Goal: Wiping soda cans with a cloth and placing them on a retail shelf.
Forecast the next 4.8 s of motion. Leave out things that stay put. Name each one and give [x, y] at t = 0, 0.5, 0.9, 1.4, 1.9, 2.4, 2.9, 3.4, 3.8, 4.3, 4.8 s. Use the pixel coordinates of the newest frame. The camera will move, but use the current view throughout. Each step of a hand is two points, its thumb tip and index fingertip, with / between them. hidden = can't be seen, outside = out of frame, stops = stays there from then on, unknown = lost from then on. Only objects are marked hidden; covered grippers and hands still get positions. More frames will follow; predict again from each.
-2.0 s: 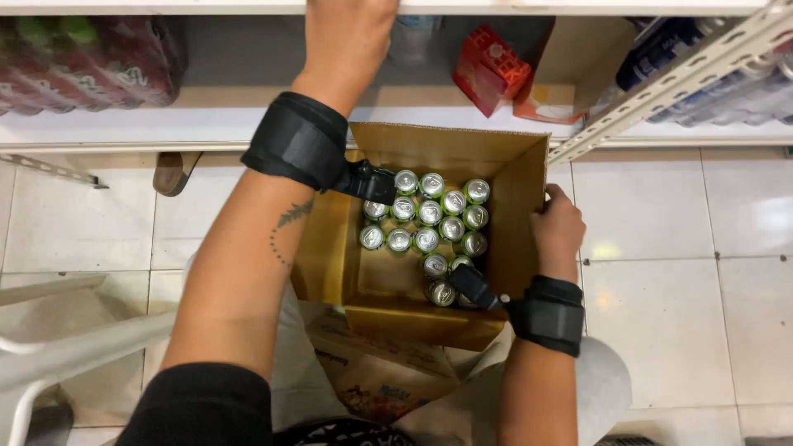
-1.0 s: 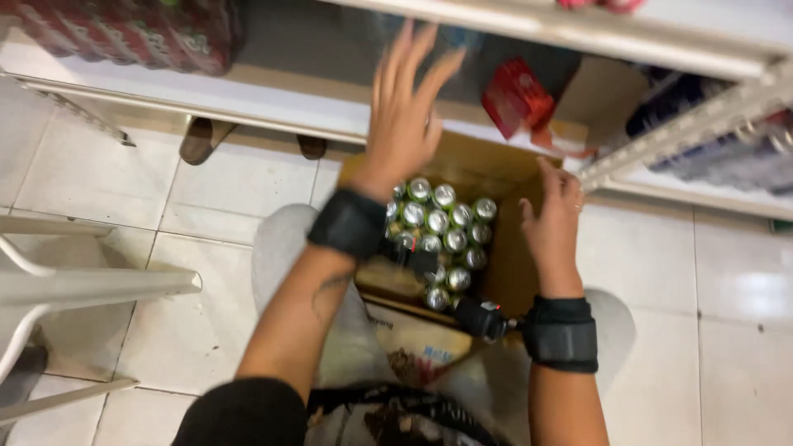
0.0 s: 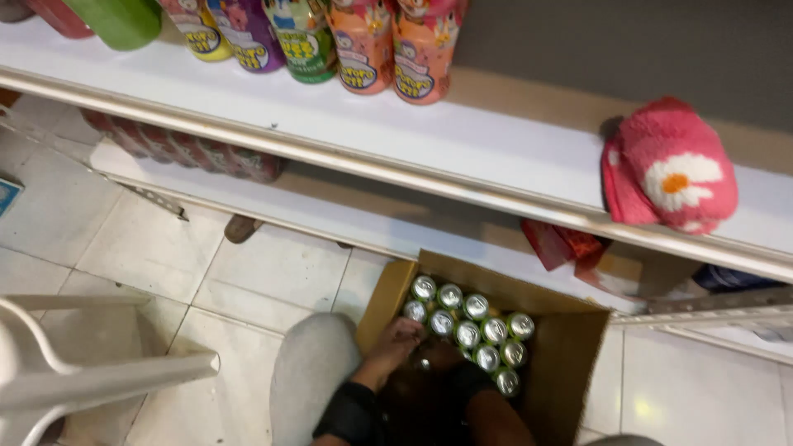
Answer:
pink cloth with a daisy: [669, 167] [669, 167] [643, 155] [450, 397] [446, 435] outside outside outside outside outside outside
green Welch's soda can: [425, 363] [440, 361] [422, 370] [422, 380] [438, 390] [449, 365] [434, 371] [434, 410] outside [442, 421] [465, 364]
left hand: [417, 341]/[419, 331] [460, 400]/[455, 311] [400, 321]/[444, 316] [399, 333]/[424, 323] [404, 347]/[452, 345] [423, 333]/[458, 333] [401, 328]/[454, 327] [406, 350]/[462, 347] [421, 379]/[467, 378] [419, 345]/[474, 354] [451, 313]/[486, 315]
right hand: [418, 363]/[412, 353] [451, 365]/[446, 308] [628, 184]/[649, 133] [422, 440]/[406, 418] outside outside outside/[463, 420] outside/[497, 411] outside/[462, 442] outside/[443, 440] [459, 402]/[447, 392]

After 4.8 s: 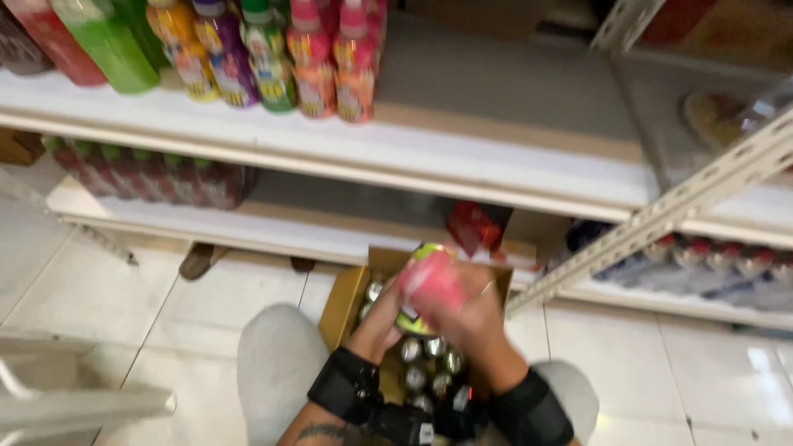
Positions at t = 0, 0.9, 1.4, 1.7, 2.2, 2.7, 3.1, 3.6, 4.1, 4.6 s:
pink cloth with a daisy: [434, 282] [446, 255] [608, 136] [601, 142] stops
green Welch's soda can: [421, 291] [424, 299] [417, 232] [436, 145] [451, 105] [453, 102] [443, 67] [438, 40] [448, 12] [448, 12]
left hand: [406, 264]/[432, 266] [428, 293]/[417, 265] [421, 255]/[410, 204] [447, 173]/[429, 114] [465, 124]/[447, 71] [429, 93]/[450, 67] [428, 54]/[429, 53] [417, 33]/[439, 16] [423, 109]/[459, 70] [389, 180]/[438, 164]
right hand: [419, 304]/[410, 294] [445, 263]/[434, 246] [595, 162]/[605, 130] [578, 127]/[585, 93] [498, 94]/[475, 70] [522, 98]/[477, 80] [517, 53]/[465, 45] [494, 26]/[459, 21] [502, 103]/[471, 76] [389, 311]/[387, 291]

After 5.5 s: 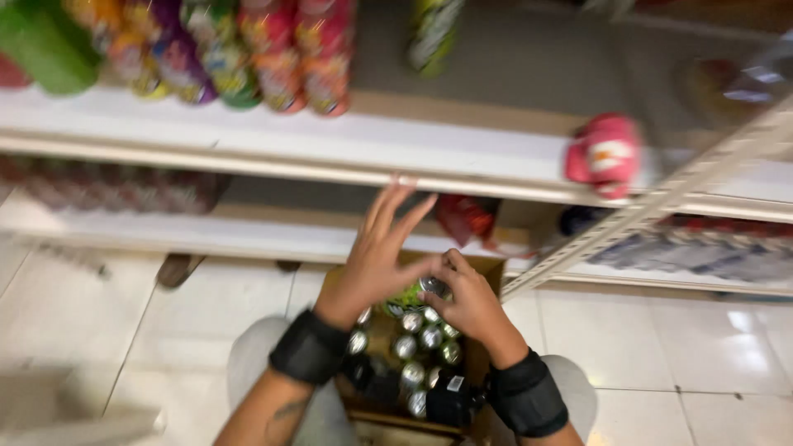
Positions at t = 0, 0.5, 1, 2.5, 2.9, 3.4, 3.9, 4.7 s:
pink cloth with a daisy: [603, 155] [610, 153] [429, 331] [428, 338] [461, 281] [450, 275] [441, 276] [425, 312]
green Welch's soda can: [415, 292] [440, 299] [425, 278] [408, 300] [419, 310] [422, 318] [419, 319] [399, 285]
left hand: [436, 263]/[431, 198] [453, 296]/[443, 251] [391, 256]/[444, 265] [380, 281]/[419, 281] [388, 283]/[427, 282] [396, 291]/[427, 289] [400, 293]/[427, 292] [357, 262]/[411, 258]
right hand: [422, 298]/[428, 271] [573, 163]/[590, 127] [437, 359]/[415, 346] [430, 366]/[420, 348] [448, 303]/[443, 280] [435, 297]/[427, 276] [429, 303]/[423, 283] [427, 341]/[410, 324]

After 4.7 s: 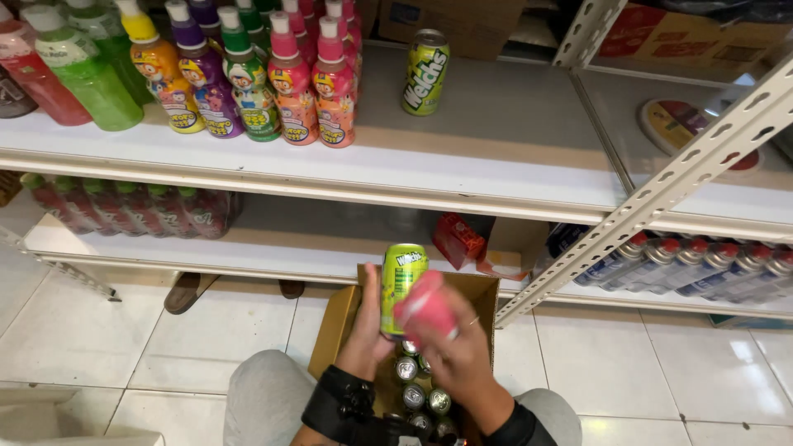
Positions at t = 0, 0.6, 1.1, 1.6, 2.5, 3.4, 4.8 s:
pink cloth with a daisy: [426, 308] [445, 281] [448, 264] [527, 181] [352, 146] stops
green Welch's soda can: [403, 289] [408, 269] [428, 293] [447, 253] [410, 151] [479, 133] [454, 87]
left hand: [365, 268]/[414, 266] [385, 248]/[428, 247] [395, 257]/[423, 248] [455, 258]/[434, 199] [441, 178]/[392, 117] [432, 121]/[444, 82] [420, 84]/[443, 63]
right hand: [428, 336]/[413, 318] [440, 307]/[447, 276] [433, 290]/[417, 271] [519, 196]/[506, 163] [427, 150]/[433, 108] [497, 139]/[481, 103] [474, 89]/[459, 60]

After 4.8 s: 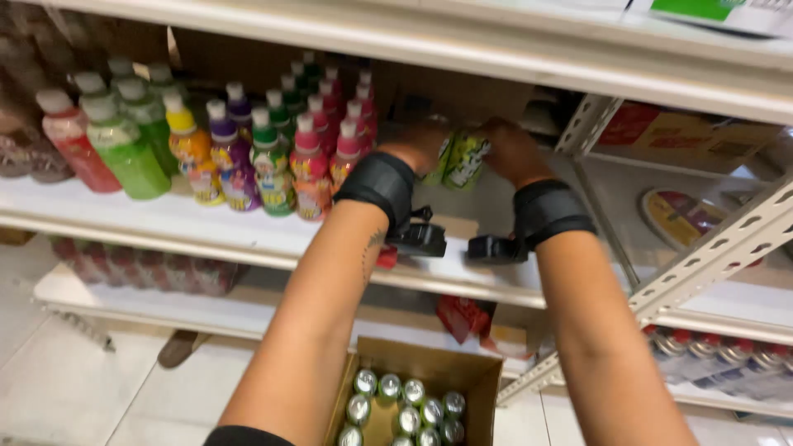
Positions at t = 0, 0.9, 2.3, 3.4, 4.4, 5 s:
pink cloth with a daisy: [387, 256] [387, 256] [387, 256] [340, 249] [383, 443] [406, 438]
green Welch's soda can: [409, 420] [409, 420] [407, 415] [312, 356] [407, 363] [418, 372]
left hand: [434, 151]/[456, 132] [392, 284]/[449, 275] [413, 283]/[458, 266] [288, 338]/[326, 309] [386, 354]/[409, 346] [391, 352]/[422, 355]
right hand: [485, 158]/[472, 132] [426, 396]/[422, 385] [403, 392]/[416, 388] [365, 245]/[352, 217] [388, 433]/[371, 418] outside/[381, 436]

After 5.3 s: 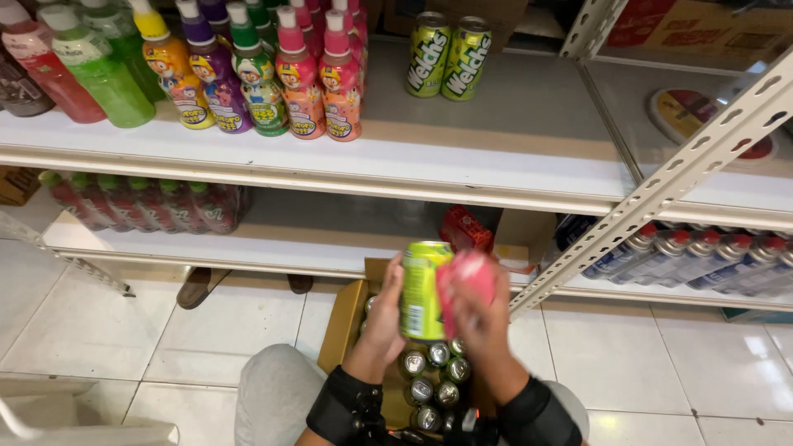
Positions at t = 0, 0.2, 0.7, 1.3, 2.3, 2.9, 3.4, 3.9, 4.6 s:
pink cloth with a daisy: [467, 286] [424, 328] [420, 325] [423, 326] [458, 283] [459, 276] [416, 324] [400, 240] [390, 146]
green Welch's soda can: [426, 291] [424, 288] [408, 289] [408, 293] [415, 308] [421, 315] [401, 287] [391, 309] [382, 252]
left hand: [397, 268]/[415, 253] [398, 269]/[420, 261] [382, 268]/[417, 271] [385, 276]/[407, 271] [395, 281]/[424, 279] [400, 286]/[424, 283] [378, 271]/[406, 275] [401, 299]/[382, 254] [348, 237]/[390, 199]
right hand: [458, 297]/[456, 276] [417, 365]/[403, 353] [425, 349]/[414, 332] [426, 357]/[410, 337] [448, 303]/[439, 280] [449, 296]/[441, 270] [408, 359]/[394, 355] [402, 252]/[381, 237] [421, 220]/[379, 162]

